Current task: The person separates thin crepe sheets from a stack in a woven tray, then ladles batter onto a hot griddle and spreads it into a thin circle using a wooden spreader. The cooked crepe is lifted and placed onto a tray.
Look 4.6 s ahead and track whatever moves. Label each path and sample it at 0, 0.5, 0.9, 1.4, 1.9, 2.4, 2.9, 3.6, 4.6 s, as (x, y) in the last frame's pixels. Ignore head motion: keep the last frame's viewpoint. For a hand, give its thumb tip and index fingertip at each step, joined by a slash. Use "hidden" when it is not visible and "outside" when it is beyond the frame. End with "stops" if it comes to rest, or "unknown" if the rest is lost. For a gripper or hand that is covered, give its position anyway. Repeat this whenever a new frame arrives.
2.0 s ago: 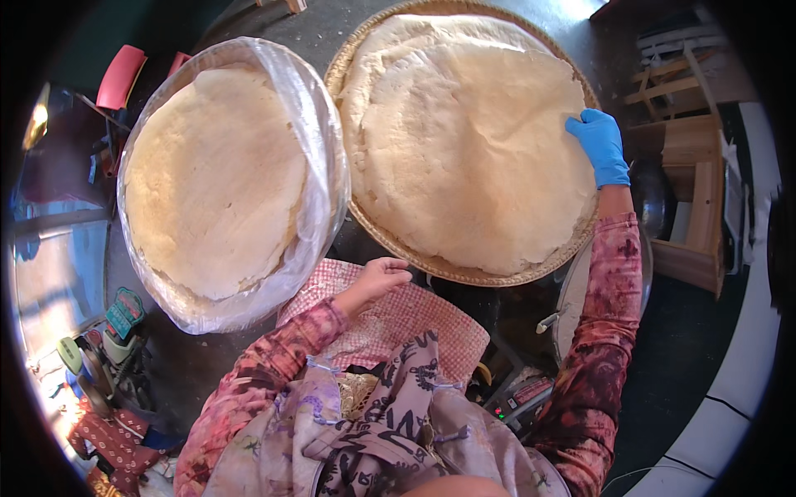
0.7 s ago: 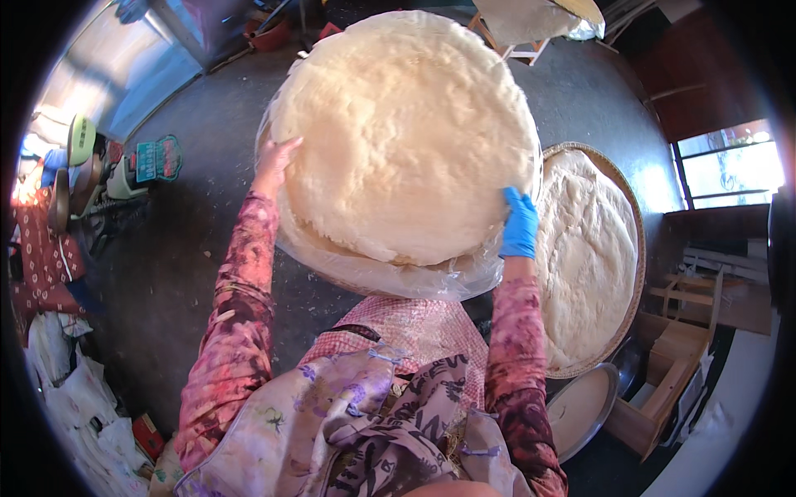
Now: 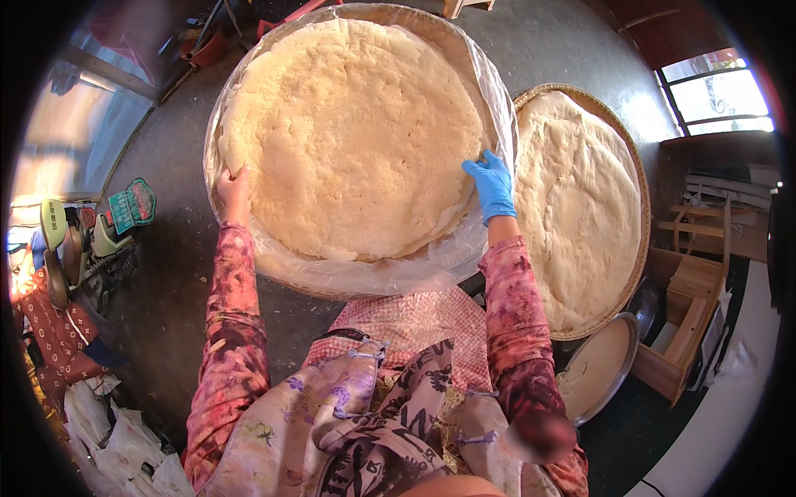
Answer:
large thin round crepe: (352, 139) (351, 140) (352, 140) (353, 139) (367, 141) (385, 130) (385, 130) (385, 130) hidden
large thin round crepe: (578, 217) (578, 217) (578, 217) (578, 217) (578, 217) (578, 217) (568, 239) (633, 240) (369, 149)
left hand: (247, 165)/(241, 163) (244, 166)/(244, 165) (245, 167)/(245, 167) (246, 166)/(244, 164) (256, 173)/(248, 179) (533, 228)/(527, 222) (546, 188)/(537, 181) (693, 152)/(694, 156) (259, 176)/(259, 178)
right hand: (466, 161)/(485, 152) (447, 162)/(467, 147) (464, 140)/(496, 119) (464, 125)/(492, 105) (475, 135)/(491, 122) (546, 287)/(554, 275) (534, 322)/(536, 311) (616, 312)/(610, 299) (459, 179)/(462, 172)

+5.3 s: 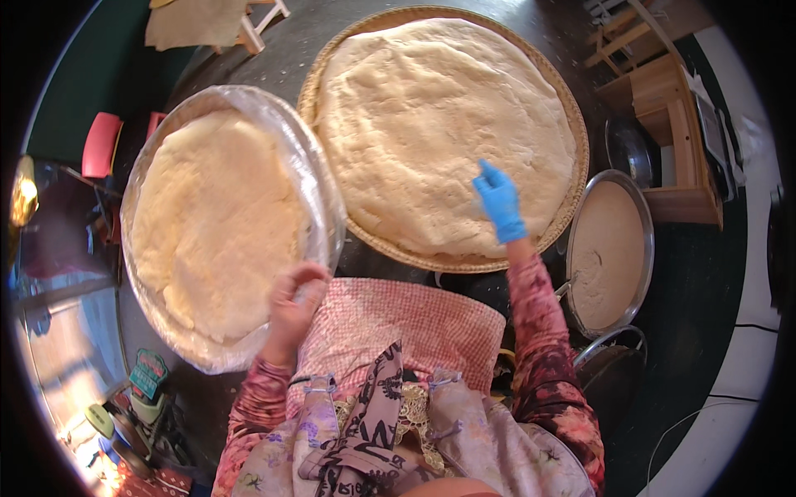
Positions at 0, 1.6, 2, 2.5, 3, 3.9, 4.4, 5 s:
large thin round crepe: (442, 137) (244, 27) (200, 205) (233, 223) (212, 209) (212, 209) (212, 209) hidden
large thin round crepe: hidden (312, 166) (312, 166) (312, 166) (312, 166) (471, 148) (366, 165) (161, 214)
left hand: (315, 287)/(313, 274) (167, 224)/(177, 195) (178, 303)/(180, 297) (206, 312)/(212, 313) (251, 257)/(246, 246) (423, 87)/(410, 87) (278, 35)/(287, 32) (91, 207)/(96, 210)

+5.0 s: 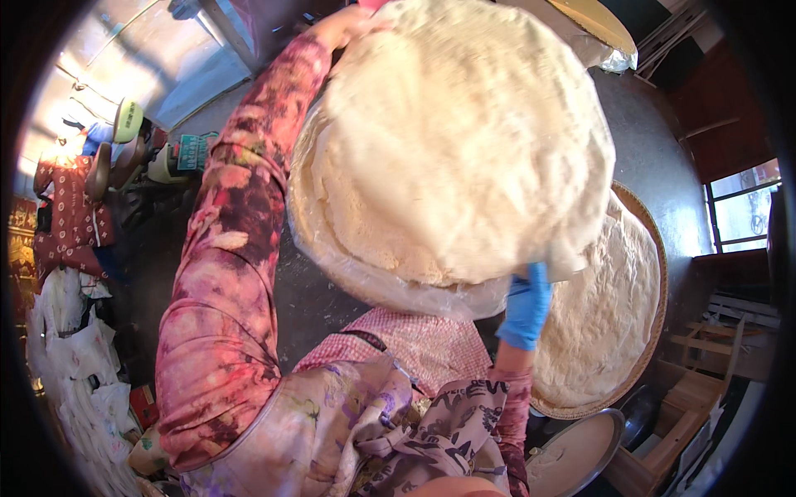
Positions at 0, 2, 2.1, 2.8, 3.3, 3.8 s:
large thin round crepe: (466, 137) (428, 168) (428, 168) (428, 168) hidden hidden
large thin round crepe: (599, 304) (579, 316) (585, 317) (709, 290) (414, 148) (424, 183)
left hand: (393, 23)/(389, 30) (497, 387)/(493, 381) (501, 388)/(494, 384) (583, 246)/(599, 250) (355, 80)/(355, 78) (335, 96)/(332, 86)
right hand: (537, 268)/(544, 250) (638, 339)/(639, 341) (644, 339)/(645, 341) unknown

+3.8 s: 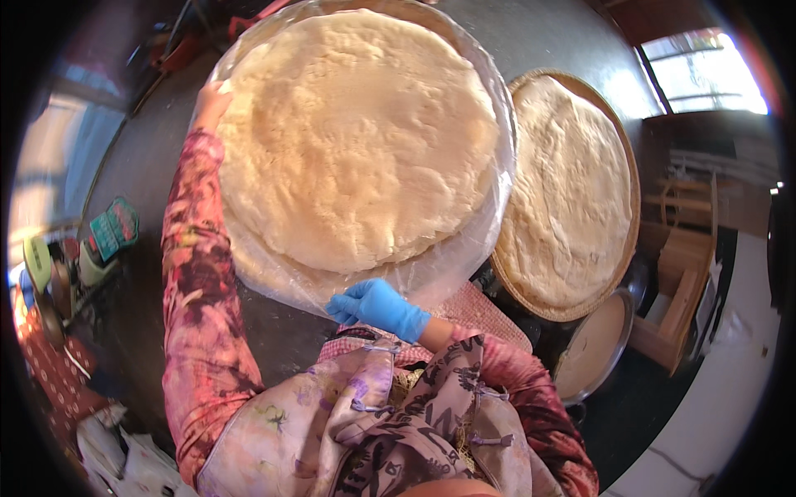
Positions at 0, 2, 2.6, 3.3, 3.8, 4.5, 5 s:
large thin round crepe: (357, 139) (407, 184) hidden hidden hidden hidden hidden
large thin round crepe: (568, 193) (499, 40) (367, 140) (362, 128) stops
large thin round crepe: hidden (580, 197) (580, 197) (580, 197) (556, 183) (624, 180) (674, 237)
left hand: (231, 94)/(224, 85) outside (275, 206)/(268, 200) (509, 262)/(512, 246) (546, 254)/(541, 245) (576, 217)/(577, 200) (586, 168)/(564, 122)
right hand: (336, 284)/(337, 287) (571, 123)/(567, 115) (471, 169)/(486, 148) (580, 240)/(589, 238) (592, 221)/(592, 223) (679, 162)/(684, 160) (763, 239)/(756, 222)

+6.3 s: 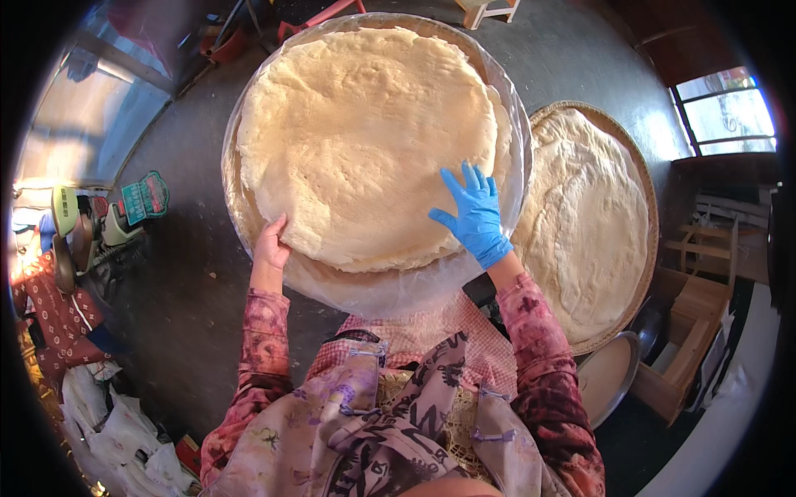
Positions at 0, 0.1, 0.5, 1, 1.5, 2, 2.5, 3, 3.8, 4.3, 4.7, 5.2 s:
large thin round crepe: (587, 230) (587, 230) (587, 230) (587, 230) (587, 230) (578, 234) (697, 299) (623, 136) (388, 150) (425, 142) stops
left hand: (285, 215)/(287, 207) (285, 215)/(289, 209) (299, 219)/(304, 213) (301, 222)/(277, 208) (527, 300)/(530, 286) (552, 242)/(551, 228) (649, 200)/(653, 155) outside (266, 208)/(273, 203) (526, 249)/(527, 237) (554, 189)/(542, 171) (560, 177)/(552, 155)
right hand: (438, 208)/(454, 165) (449, 190)/(478, 154) (453, 173)/(482, 137) (479, 221)/(500, 195) (544, 216)/(570, 207) (624, 229)/(624, 220) (740, 348)/(744, 336) (729, 269)/(738, 251) (468, 225)/(449, 214) (544, 301)/(553, 290) (521, 325)/(526, 313) (516, 329)/(521, 317)

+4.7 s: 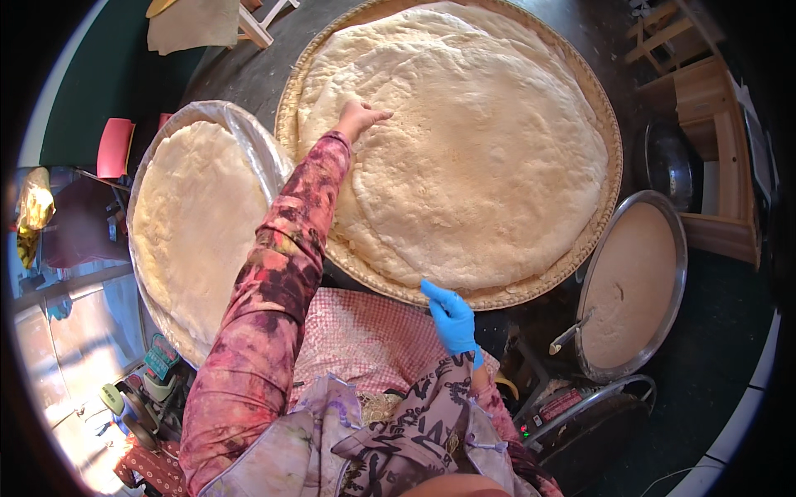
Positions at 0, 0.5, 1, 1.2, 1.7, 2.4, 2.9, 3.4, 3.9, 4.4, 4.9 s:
large thin round crepe: (473, 162) (479, 169) (487, 174) (493, 173) (175, 188) (157, 238) (77, 191) (168, 244) (210, 241) (205, 231) (205, 231)
large thin round crepe: hidden hidden hidden hidden hidden (354, 166) (354, 166) (354, 166) (354, 166) (354, 166) (429, 163)
left hand: (389, 119)/(371, 113) (387, 101)/(369, 88) (438, 88)/(433, 83) (501, 68)/(505, 57) unknown
right hand: (432, 301)/(428, 285) (432, 307)/(428, 291) (442, 311)/(442, 293) (465, 310)/(460, 296) (443, 215)/(427, 190) (235, 222)/(244, 216) (235, 136)/(239, 154) (257, 223)/(260, 208) (268, 294)/(271, 284) (290, 312)/(292, 280) (519, 131)/(533, 116)

